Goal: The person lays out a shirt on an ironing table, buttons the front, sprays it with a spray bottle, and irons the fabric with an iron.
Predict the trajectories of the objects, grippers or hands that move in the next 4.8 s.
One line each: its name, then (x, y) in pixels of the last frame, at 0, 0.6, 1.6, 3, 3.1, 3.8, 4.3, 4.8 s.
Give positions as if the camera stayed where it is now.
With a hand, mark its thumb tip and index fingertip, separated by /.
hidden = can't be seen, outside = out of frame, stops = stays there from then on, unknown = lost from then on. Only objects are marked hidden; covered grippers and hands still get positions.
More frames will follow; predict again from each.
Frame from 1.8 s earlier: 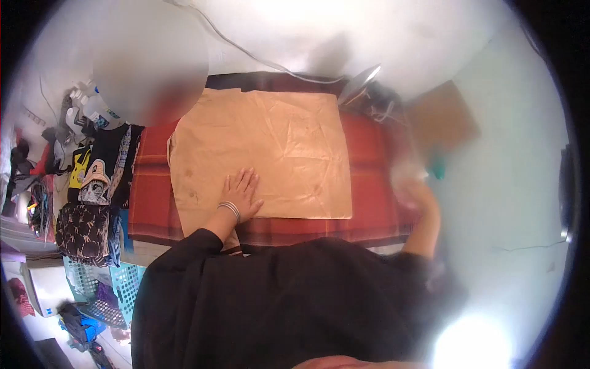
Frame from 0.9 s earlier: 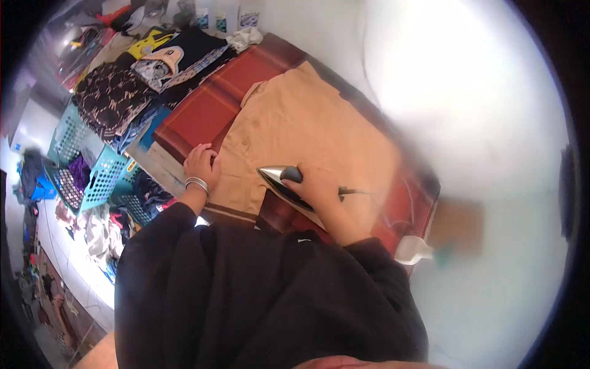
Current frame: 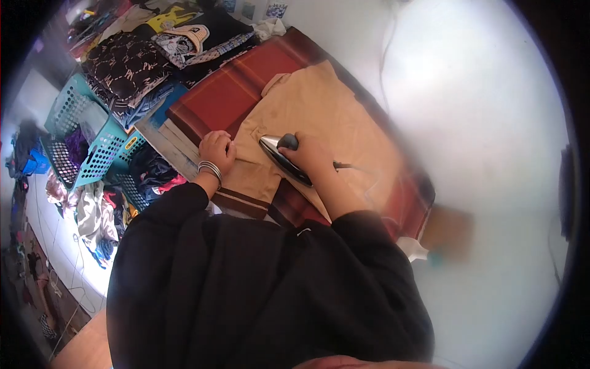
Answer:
clothes iron: (288, 157) (290, 160) (312, 155) (326, 198) (326, 199) (366, 204) (350, 217) (355, 207)
right hand: (284, 149)/(297, 140) (288, 152)/(300, 144) (309, 142)/(324, 137) (323, 191)/(336, 186) (323, 191)/(335, 185) (368, 194)/(378, 194) (348, 213)/(361, 209) (354, 199)/(366, 196)

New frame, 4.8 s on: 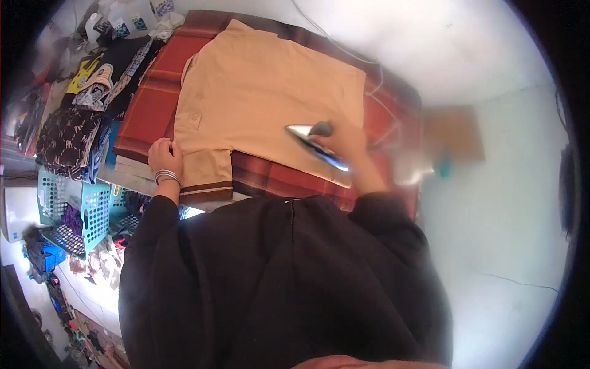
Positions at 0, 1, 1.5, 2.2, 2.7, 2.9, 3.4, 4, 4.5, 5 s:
clothes iron: (318, 145) (234, 114) (187, 121) (183, 109) (214, 106) (196, 104) (203, 92) (247, 81) (227, 88) (208, 77)
left hand: (174, 140)/(170, 144) (172, 142)/(169, 145) (174, 145)/(170, 145) (178, 165)/(179, 152) (178, 164)/(178, 152) (178, 164)/(179, 153) (176, 165)/(177, 154) (170, 139)/(171, 130) (198, 69)/(187, 58) (191, 64)/(189, 63)
right hand: (316, 136)/(330, 127) (227, 105)/(241, 89) (179, 113)/(188, 96) (177, 105)/(192, 90) (209, 98)/(225, 86) (193, 98)/(208, 84) (203, 92)/(216, 76) (240, 71)/(254, 62) (225, 80)/(243, 74) (205, 68)/(223, 60)

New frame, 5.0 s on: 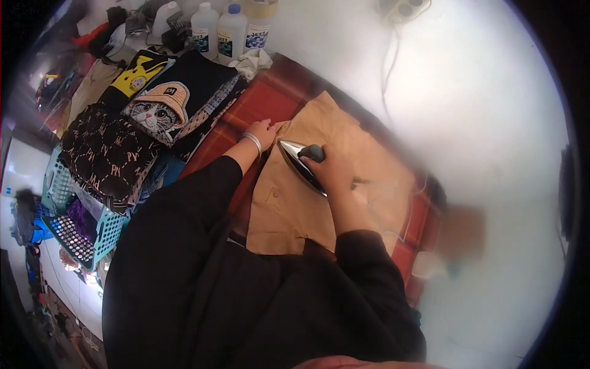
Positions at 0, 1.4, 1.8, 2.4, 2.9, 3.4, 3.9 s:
clothes iron: (305, 164) (291, 151) (294, 148) (300, 144) (308, 138) (324, 139) (316, 167)
left hand: (277, 128)/(270, 121) (257, 183)/(254, 187) stops
right hand: (306, 155)/(323, 151) (298, 149)/(299, 131) (300, 148)/(302, 129) (302, 142)/(308, 124) (309, 133)/(317, 118) (324, 131)/(337, 119) (319, 160)/(333, 157)

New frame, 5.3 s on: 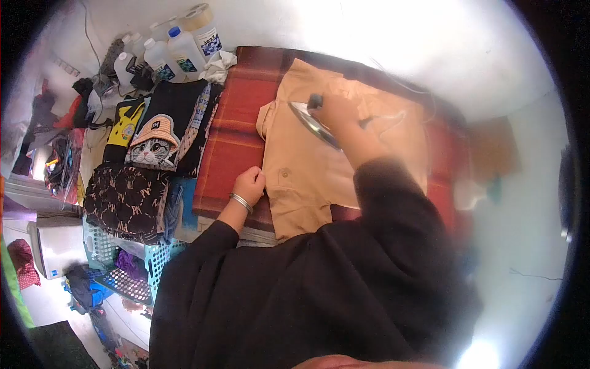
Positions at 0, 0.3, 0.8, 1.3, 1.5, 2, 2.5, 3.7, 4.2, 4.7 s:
clothes iron: (315, 121) (341, 171) (321, 153) (309, 155) (304, 152) (339, 156) (371, 164) (384, 166) (404, 172) (378, 168)
left hand: (262, 171)/(262, 176) (262, 171)/(263, 175) (262, 170)/(263, 175) (262, 169)/(263, 176) (263, 169)/(263, 176) (262, 171)/(263, 176) (261, 170)/(263, 176) (337, 157)/(335, 136) (312, 155)/(304, 133) (311, 154)/(305, 130)
right hand: (313, 111)/(321, 104) (341, 163)/(353, 153) (320, 144)/(332, 135) (309, 150)/(317, 138) (303, 148)/(312, 137) (340, 149)/(349, 140) (370, 157)/(380, 147) (386, 160)/(396, 152) (406, 169)/(415, 161) (378, 163)/(385, 154)

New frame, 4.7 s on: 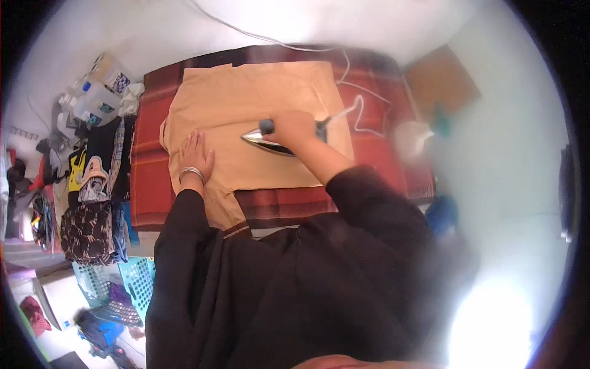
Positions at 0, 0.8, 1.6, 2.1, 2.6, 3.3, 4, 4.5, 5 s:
clothes iron: (272, 140) (329, 136) (327, 134) (322, 128) (299, 114) (312, 100) (308, 120) (281, 113) (246, 118)
right hand: (268, 135)/(278, 123) (328, 129)/(340, 117) (328, 128)/(341, 116) (322, 121)/(336, 112) (295, 102)/(305, 94) (308, 86)/(321, 79) (301, 109)/(315, 100) (271, 102)/(284, 93) (236, 111)/(251, 101)

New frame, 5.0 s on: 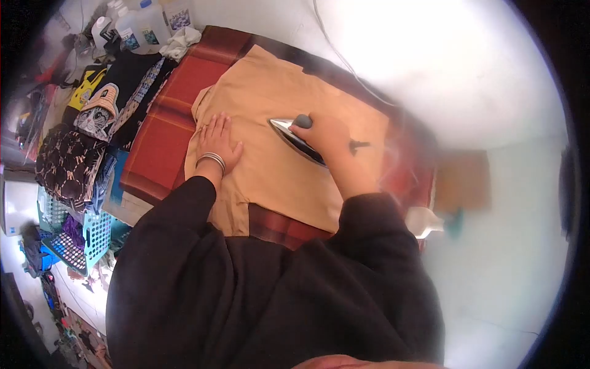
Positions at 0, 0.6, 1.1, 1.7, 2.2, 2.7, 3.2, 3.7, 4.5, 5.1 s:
clothes iron: (300, 137) (269, 123) (269, 118) (293, 131) (316, 145) (336, 138) (342, 150) (325, 125) (355, 141) (342, 132)
right hand: (295, 126)/(312, 123) (262, 112)/(280, 103) (261, 105)/(279, 97) (288, 116)/(304, 110) (312, 132)/(327, 128) (334, 123)/(350, 118) (342, 138)/(354, 135) (325, 115)/(335, 107) (355, 133)/(368, 126) (342, 125)/(354, 117)

